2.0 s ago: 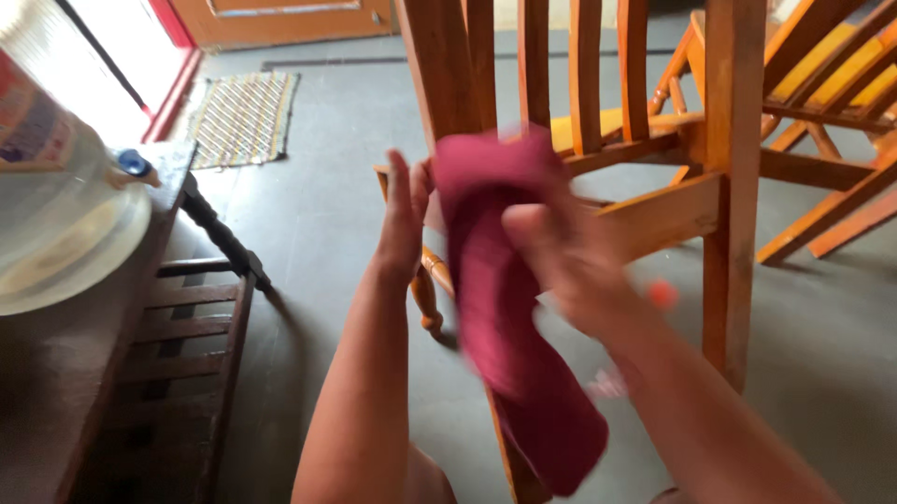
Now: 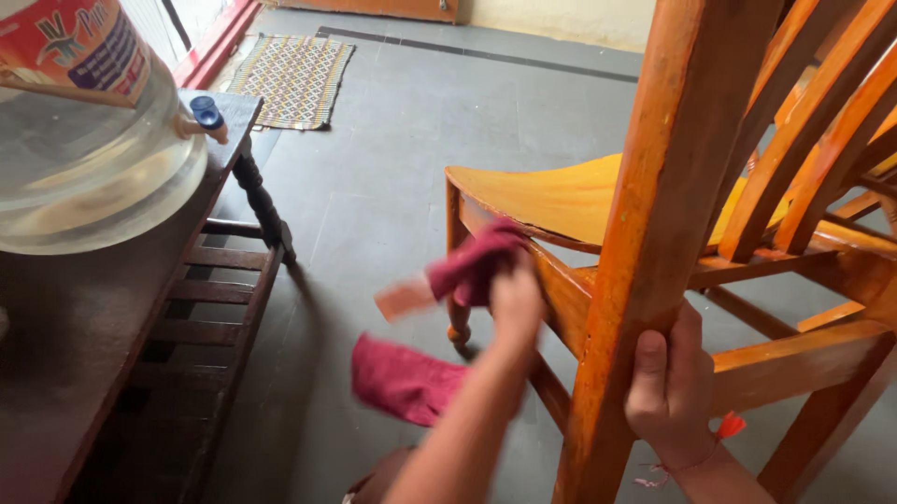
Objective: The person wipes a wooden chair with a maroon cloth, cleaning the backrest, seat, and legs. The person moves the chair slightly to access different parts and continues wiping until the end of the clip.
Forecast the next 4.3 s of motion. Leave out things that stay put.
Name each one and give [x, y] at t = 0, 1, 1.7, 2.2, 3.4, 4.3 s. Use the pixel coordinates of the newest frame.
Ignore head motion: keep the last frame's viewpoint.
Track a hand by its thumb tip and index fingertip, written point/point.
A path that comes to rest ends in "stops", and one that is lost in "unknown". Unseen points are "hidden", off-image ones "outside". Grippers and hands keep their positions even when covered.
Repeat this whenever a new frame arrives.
maroon cloth: [442, 322] [467, 250] [529, 357] [517, 384] [475, 323] [497, 314]
wooden chair with yellow seat: [673, 259] [661, 245] [682, 269] [686, 275] [693, 262] [693, 244]
left hand: [522, 252]/[527, 241] [442, 215]/[467, 209] [526, 319]/[581, 315] [568, 479]/[573, 403] [488, 260]/[472, 266] [501, 315]/[541, 316]
right hand: [651, 331]/[663, 289] [664, 311]/[674, 276] [646, 340]/[661, 293] [648, 352]/[667, 304] [673, 381]/[678, 342] [639, 328]/[657, 279]

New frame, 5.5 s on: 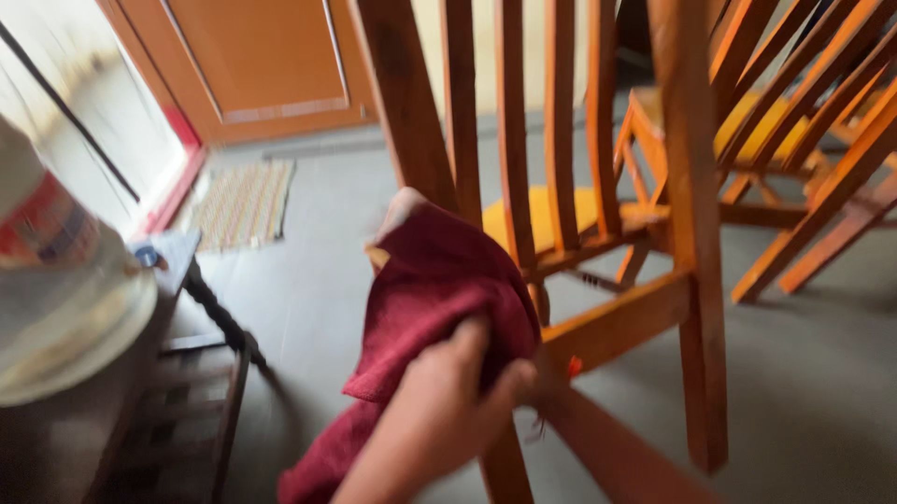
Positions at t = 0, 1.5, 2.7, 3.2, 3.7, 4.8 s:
maroon cloth: [428, 315] [548, 371] [737, 298] [631, 287] [687, 460] [569, 357]
left hand: [518, 375]/[489, 345] [473, 195]/[412, 187] [469, 205]/[412, 198] [466, 205]/[412, 199] [459, 197]/[409, 193] [477, 199]/[421, 192]
right hand: [464, 343]/[462, 279] [539, 326]/[533, 320] [763, 278]/[771, 245] [640, 270]/[644, 261] [725, 411]/[724, 423] [567, 326]/[567, 318]

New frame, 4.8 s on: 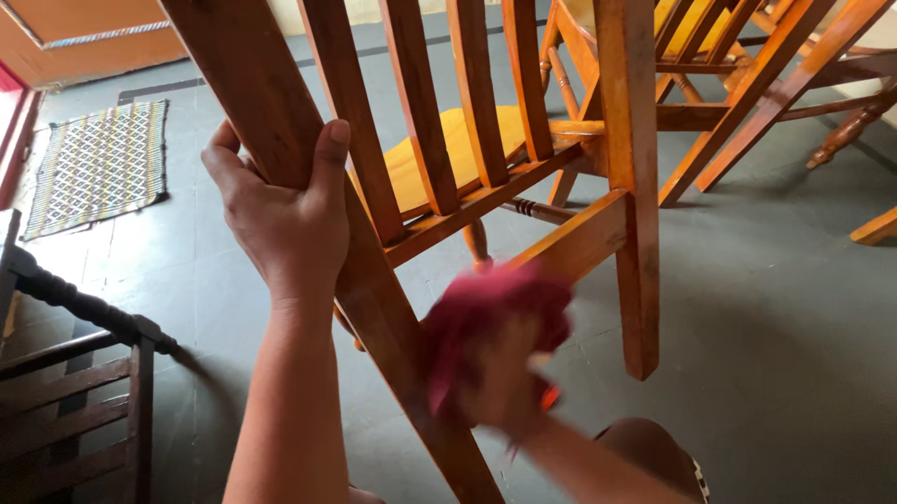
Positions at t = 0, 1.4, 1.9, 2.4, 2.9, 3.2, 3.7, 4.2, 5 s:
maroon cloth: [493, 319] [479, 368] [542, 370] [506, 411] [473, 239] [583, 201] [493, 261] [592, 289] [498, 395]
wooden chair with yellow seat: [462, 207] [464, 201] [460, 190] [439, 193] [450, 168] [435, 179] [440, 181] [438, 180] [454, 176]
left hand: [341, 127]/[253, 119] [341, 103]/[261, 100] [322, 112]/[245, 106] [338, 216]/[291, 210] [345, 208]/[300, 200] [347, 209]/[299, 197] [335, 205]/[294, 198] [338, 204]/[299, 198] [346, 181]/[308, 175]
right hand: [489, 284]/[489, 271] [480, 342]/[456, 333] [539, 379]/[534, 341] [533, 378]/[536, 341] [429, 294]/[449, 282] [553, 188]/[565, 176] [502, 260]/[520, 256] [548, 278]/[567, 268] [460, 314]/[436, 309]

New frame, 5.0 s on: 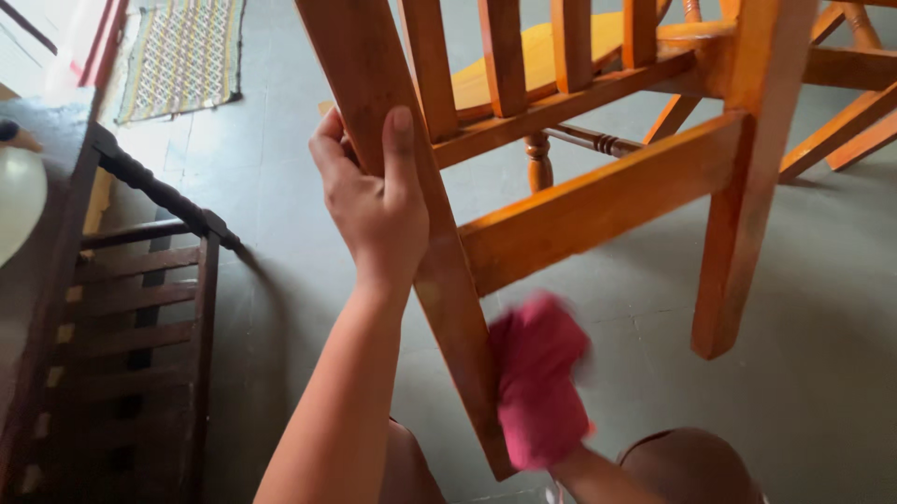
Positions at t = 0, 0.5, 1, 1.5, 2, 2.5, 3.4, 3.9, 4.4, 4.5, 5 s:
maroon cloth: [540, 378] [506, 373] [527, 351] [565, 425] [729, 246] [682, 309] [762, 245] [756, 248] [771, 240] [782, 237] [746, 172]
wooden chair with yellow seat: [526, 123] [535, 124] [527, 132] [530, 125] [521, 90] [529, 112] [524, 102] [524, 105] [523, 107] [525, 106] [519, 98]
left hand: [398, 118]/[358, 108] [403, 101]/[362, 95] [398, 104]/[360, 101] [397, 112]/[359, 110] [379, 105]/[338, 101] [389, 112]/[346, 110] stops
right hand: [509, 284]/[483, 274] [533, 317]/[529, 295] [587, 279]/[591, 256] [583, 402]/[584, 388] [677, 232]/[719, 206] [724, 250]/[748, 237] [796, 187]/[820, 173] [794, 192]/[816, 177] [852, 184]/[874, 169] [871, 176]/[891, 165] [631, 184]/[649, 155]

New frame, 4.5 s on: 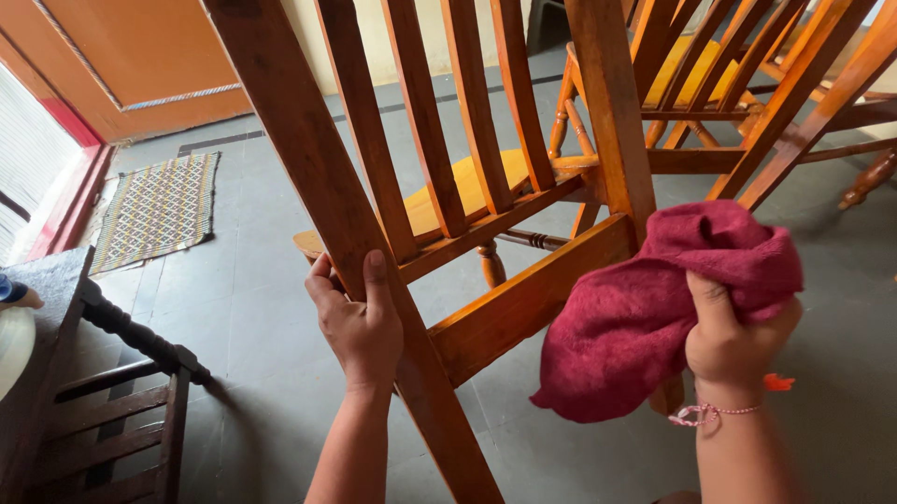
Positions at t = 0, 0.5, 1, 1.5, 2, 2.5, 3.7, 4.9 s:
maroon cloth: [662, 305] [644, 254] [633, 292] [612, 391] [635, 228] [634, 342] [484, 446] [573, 239]
right hand: [700, 259]/[709, 251] [564, 272]/[573, 249] [599, 267]/[607, 250] [601, 418]/[585, 383] [660, 207]/[689, 171] [664, 309]/[680, 287] [508, 472]/[488, 439] [560, 271]/[564, 256]

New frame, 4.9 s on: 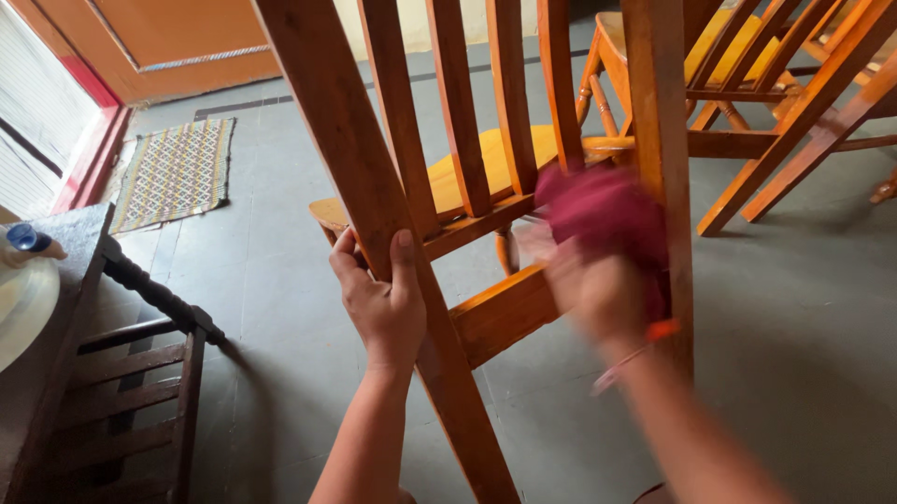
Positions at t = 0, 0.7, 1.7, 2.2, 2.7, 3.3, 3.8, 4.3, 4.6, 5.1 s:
maroon cloth: [605, 224] [611, 193] [535, 272] [478, 281] [451, 304] [694, 272] [498, 344] [610, 268] [560, 332] [627, 270]
left hand: [401, 235]/[362, 224] [403, 243]/[364, 232] [403, 240]/[364, 227] [360, 255]/[360, 228] [363, 248]/[357, 224] [374, 246]/[369, 225] [369, 241]/[370, 219] [371, 234]/[370, 213] [372, 230]/[369, 212] [362, 238]/[357, 219]
right hand: [590, 256]/[594, 241] [611, 129]/[608, 133] [516, 286]/[520, 283] [448, 343]/[443, 325] [406, 286]/[415, 231] [611, 248]/[615, 220] [478, 364]/[488, 346] [586, 264]/[602, 255] [584, 286]/[605, 282] [651, 203]/[667, 203]

